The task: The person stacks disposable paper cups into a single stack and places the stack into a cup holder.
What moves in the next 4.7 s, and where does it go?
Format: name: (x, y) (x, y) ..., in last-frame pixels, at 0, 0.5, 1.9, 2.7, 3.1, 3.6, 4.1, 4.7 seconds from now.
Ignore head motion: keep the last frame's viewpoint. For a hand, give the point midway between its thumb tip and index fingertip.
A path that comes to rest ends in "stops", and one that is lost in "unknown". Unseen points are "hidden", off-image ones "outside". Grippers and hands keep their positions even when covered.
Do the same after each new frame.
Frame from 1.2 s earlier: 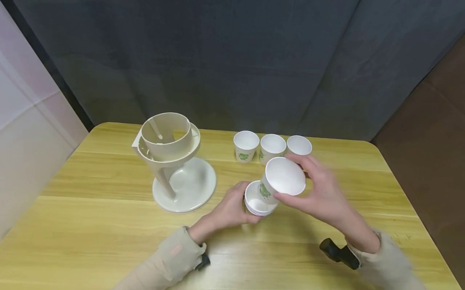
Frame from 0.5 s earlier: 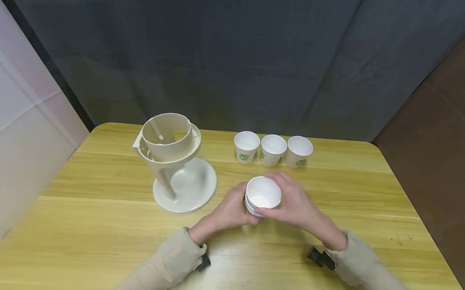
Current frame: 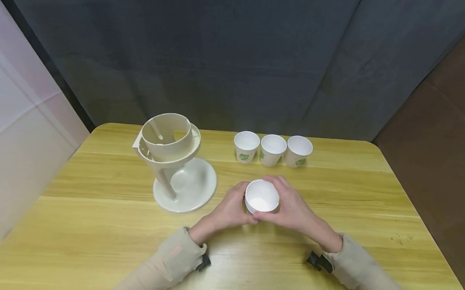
white paper cup with green print: (299, 151) (299, 151) (298, 150) (299, 151) (301, 155) (304, 162) (300, 172) (297, 185)
right hand: (248, 197) (264, 176) (290, 146) (290, 146) (293, 150) (295, 158) (292, 168) (288, 181)

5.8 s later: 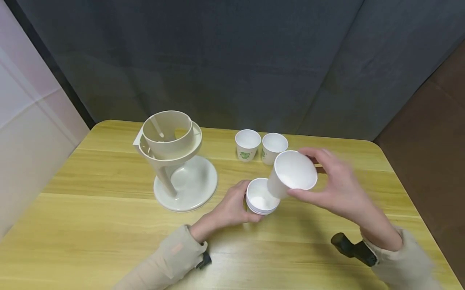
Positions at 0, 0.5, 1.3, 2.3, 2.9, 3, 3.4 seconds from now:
white paper cup with green print: (292, 174) (268, 185) (264, 193) hidden hidden hidden hidden
right hand: (283, 173) (257, 184) (250, 194) (271, 162) (273, 145) (272, 143) unknown

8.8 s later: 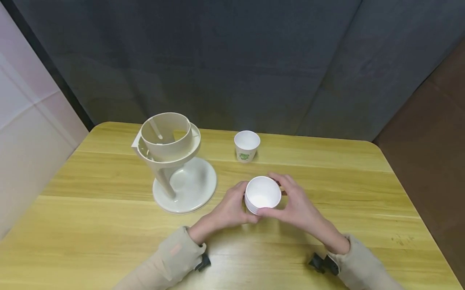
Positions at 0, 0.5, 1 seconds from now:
right hand: (253, 191) (257, 165) unknown

